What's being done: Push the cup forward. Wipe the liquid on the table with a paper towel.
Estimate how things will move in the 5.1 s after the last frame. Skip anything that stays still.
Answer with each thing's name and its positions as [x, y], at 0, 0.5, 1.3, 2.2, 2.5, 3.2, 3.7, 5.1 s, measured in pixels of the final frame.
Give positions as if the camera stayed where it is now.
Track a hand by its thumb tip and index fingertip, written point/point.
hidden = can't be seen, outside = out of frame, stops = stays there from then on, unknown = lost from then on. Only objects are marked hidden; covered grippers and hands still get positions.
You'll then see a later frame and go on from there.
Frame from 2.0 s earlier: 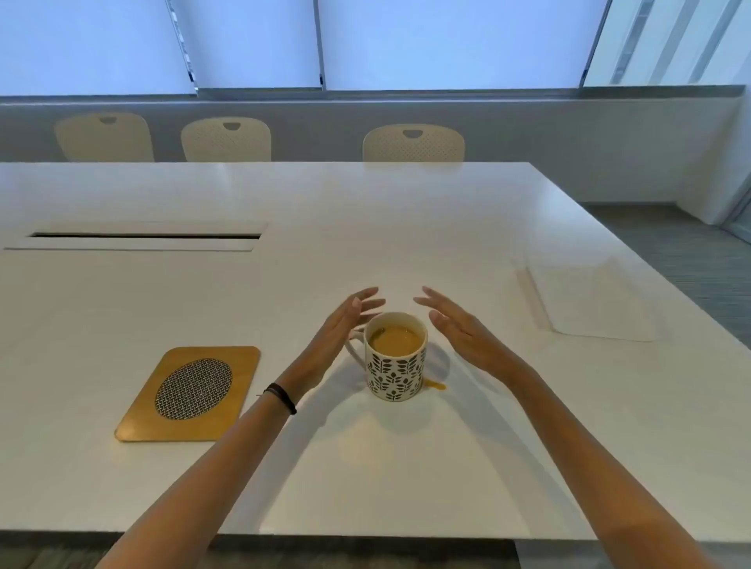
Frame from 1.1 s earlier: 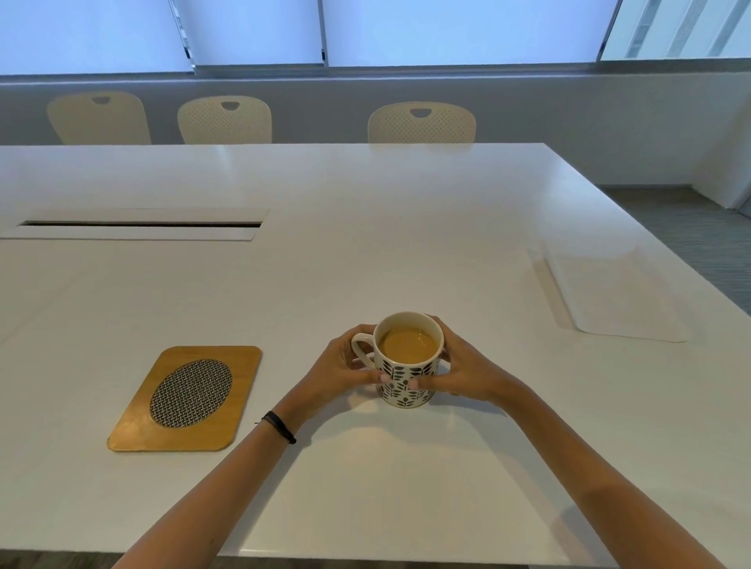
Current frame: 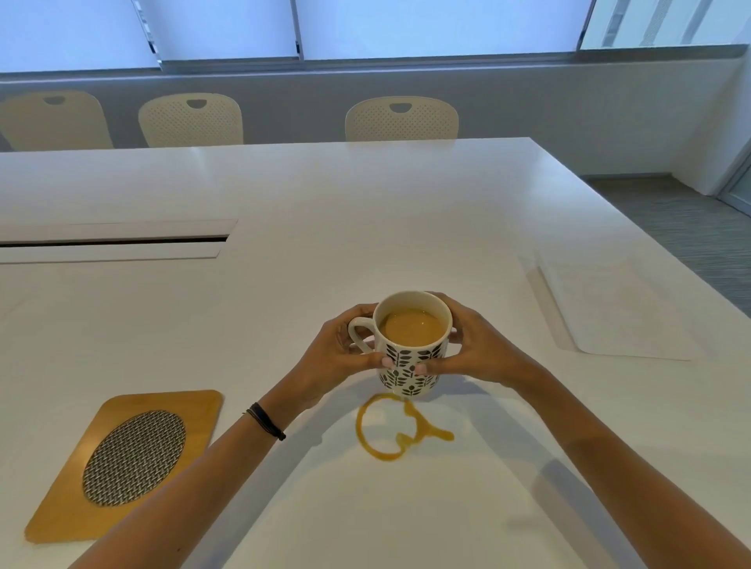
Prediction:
white mug with black leaf pattern: [412, 345] [472, 282] [493, 243] [490, 247] [498, 251] stops
white paper towel: [614, 309] [614, 309] [614, 309] [614, 309] [614, 309] [614, 309] [614, 309] [480, 302]
left hand: [398, 354]/[394, 312] [453, 297]/[455, 263] [478, 256]/[478, 229] [474, 266]/[469, 244] [455, 269]/[453, 258] [404, 295]/[406, 280] [384, 304]/[393, 292] [468, 303]/[466, 283]
right hand: [410, 361]/[408, 300] [472, 297]/[469, 251] [497, 258]/[489, 223] [494, 268]/[488, 233] [509, 260]/[518, 227] [526, 300]/[563, 278] [571, 314]/[568, 303] [492, 298]/[497, 276]

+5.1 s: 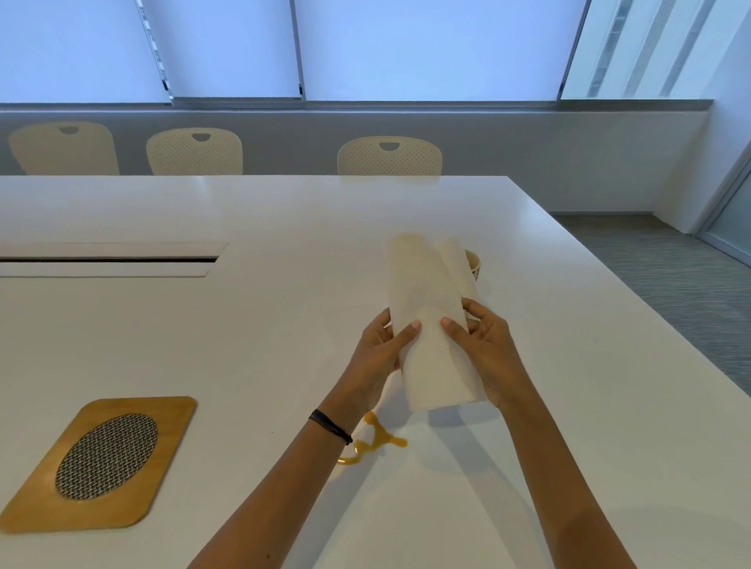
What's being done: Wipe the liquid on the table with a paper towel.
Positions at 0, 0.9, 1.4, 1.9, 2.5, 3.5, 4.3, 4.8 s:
white paper towel: [437, 321] [421, 320] [427, 328] [424, 342] [459, 339] [383, 398] [371, 421] [370, 423]
left hand: [419, 319]/[419, 302] [395, 325]/[390, 313] [393, 326]/[395, 318] [387, 317]/[378, 302] [374, 359]/[370, 298] [288, 357]/[289, 335] stops
right hand: [439, 316]/[444, 296] [444, 303]/[463, 280] [430, 322]/[436, 315] [418, 332]/[431, 311] [448, 325]/[462, 323] [370, 422]/[350, 393] [345, 445]/[328, 413] [352, 447]/[333, 417]

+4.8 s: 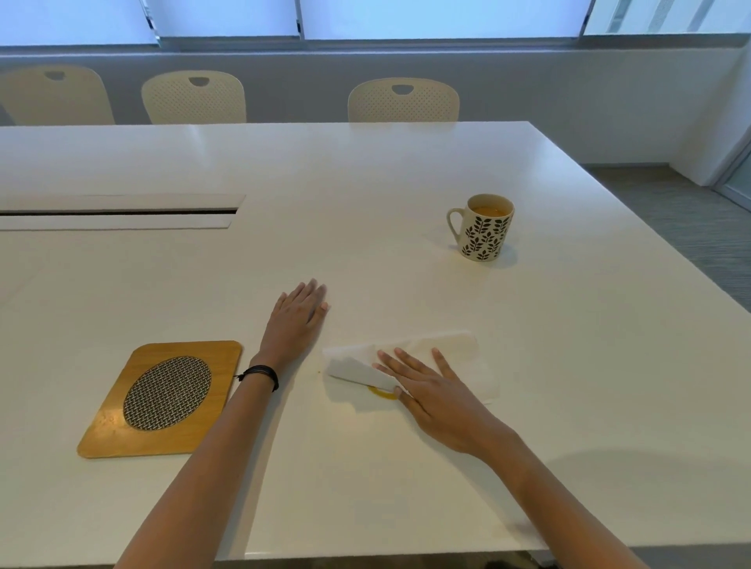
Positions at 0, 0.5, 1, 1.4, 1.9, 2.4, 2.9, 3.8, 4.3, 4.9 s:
white paper towel: [407, 364] [384, 364] [371, 382] [387, 408] [440, 371] [457, 375] [455, 381] [461, 367] [450, 353] [452, 342]
left hand: [323, 302]/[322, 283] [312, 299]/[318, 286] [311, 302]/[318, 291] [311, 302]/[317, 289] [312, 303]/[317, 290] [312, 302]/[317, 289] [376, 339]/[382, 334] [422, 347]/[416, 326] [413, 332]/[428, 318] [396, 310]/[414, 298]
right hand: [397, 383]/[376, 357] [361, 379]/[342, 358] [366, 412]/[335, 397] [391, 430]/[358, 418] [470, 372]/[431, 365] [480, 364]/[468, 336] [484, 384]/[466, 345] [468, 353]/[461, 323] [493, 312]/[458, 306] [450, 319]/[464, 301]

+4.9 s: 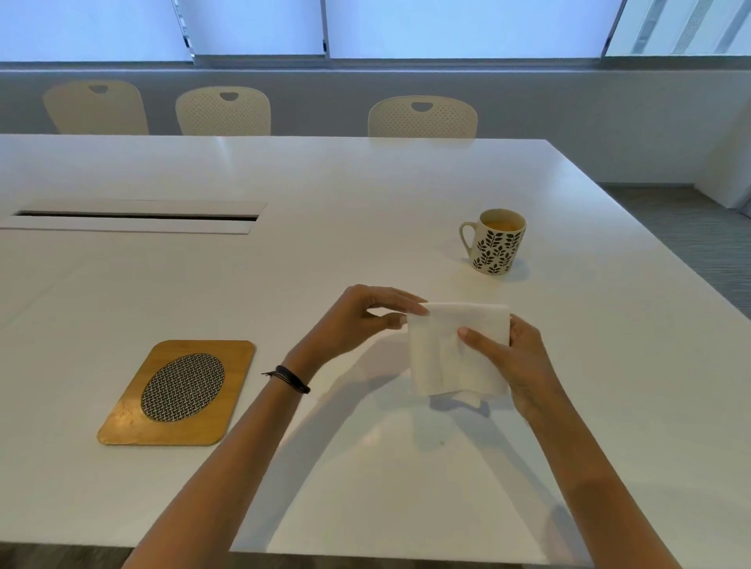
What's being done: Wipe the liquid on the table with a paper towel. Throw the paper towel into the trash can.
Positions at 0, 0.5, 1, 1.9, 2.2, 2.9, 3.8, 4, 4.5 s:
white paper towel: [459, 351] [403, 362] [340, 369] [420, 421] [363, 436] [335, 371] [423, 302] [493, 290] [577, 272]
left hand: [406, 317]/[423, 306] [324, 329]/[339, 314] [325, 335]/[339, 313] [328, 332]/[338, 309] [337, 324]/[346, 300] [340, 316]/[351, 296] [456, 213]/[459, 210] [469, 218]/[468, 231] [473, 217]/[478, 231]
right hand: [458, 329]/[472, 312] [399, 376]/[381, 337] [324, 407]/[305, 372] [410, 469]/[386, 427] [344, 489]/[316, 446] [315, 401]/[296, 374] [425, 291]/[404, 282] [506, 257]/[484, 264] [613, 268]/[601, 260]

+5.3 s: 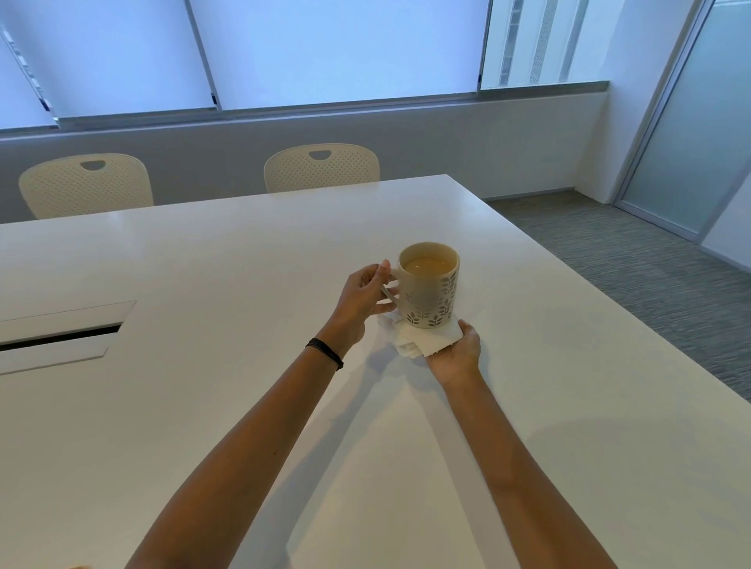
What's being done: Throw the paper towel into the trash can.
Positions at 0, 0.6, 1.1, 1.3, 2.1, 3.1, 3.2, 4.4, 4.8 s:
white mug with black leaf pattern: [427, 285] [414, 274] [390, 274] [384, 273] [382, 275] [415, 294] [418, 298] [425, 302] [425, 302]
white paper towel: [427, 337] [466, 320] [437, 320] [420, 310] [400, 331] [412, 376] [423, 386] [438, 375] [406, 429]
left hand: [386, 262]/[400, 276] [374, 258]/[390, 272] [349, 259]/[365, 270] [342, 259]/[359, 269] [341, 261]/[358, 270] [379, 280]/[391, 293] [382, 282]/[394, 295] [396, 343]/[421, 349] [375, 403]/[388, 387]
right hand: [450, 320]/[430, 302] [493, 318]/[482, 297] [452, 302]/[443, 280] [429, 311]/[421, 293] [396, 333]/[386, 316] [414, 370]/[412, 361] [424, 376]/[425, 382] [466, 335]/[440, 335] [428, 395]/[405, 395]

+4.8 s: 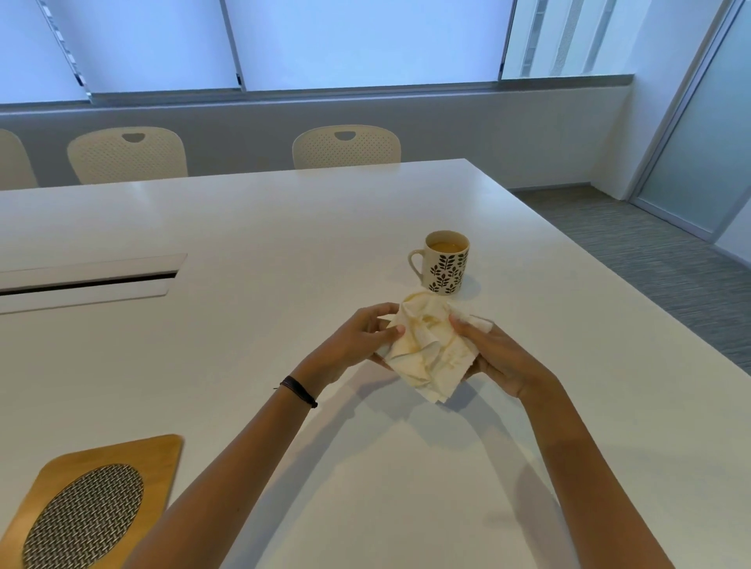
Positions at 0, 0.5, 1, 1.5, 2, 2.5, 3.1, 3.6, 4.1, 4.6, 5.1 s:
white paper towel: [431, 345] [399, 380] [386, 361] [375, 361] [368, 356] [363, 351] [373, 351] [384, 360] [591, 416] outside outside
left hand: [406, 323]/[416, 315] [375, 366]/[383, 350] [357, 361]/[366, 355] [350, 366]/[378, 364] [350, 384]/[372, 339] [356, 363]/[363, 349] [357, 355]/[363, 354] [373, 361]/[379, 363] [509, 396]/[518, 398] [628, 457]/[618, 415] [628, 460]/[619, 415]
right hand: [450, 316]/[430, 320] [413, 377]/[404, 357] [410, 372]/[399, 348] [388, 385]/[373, 350] [384, 352]/[386, 350] [362, 360]/[359, 353] [363, 374]/[367, 346] [381, 371]/[385, 366] [588, 431]/[609, 435] outside outside

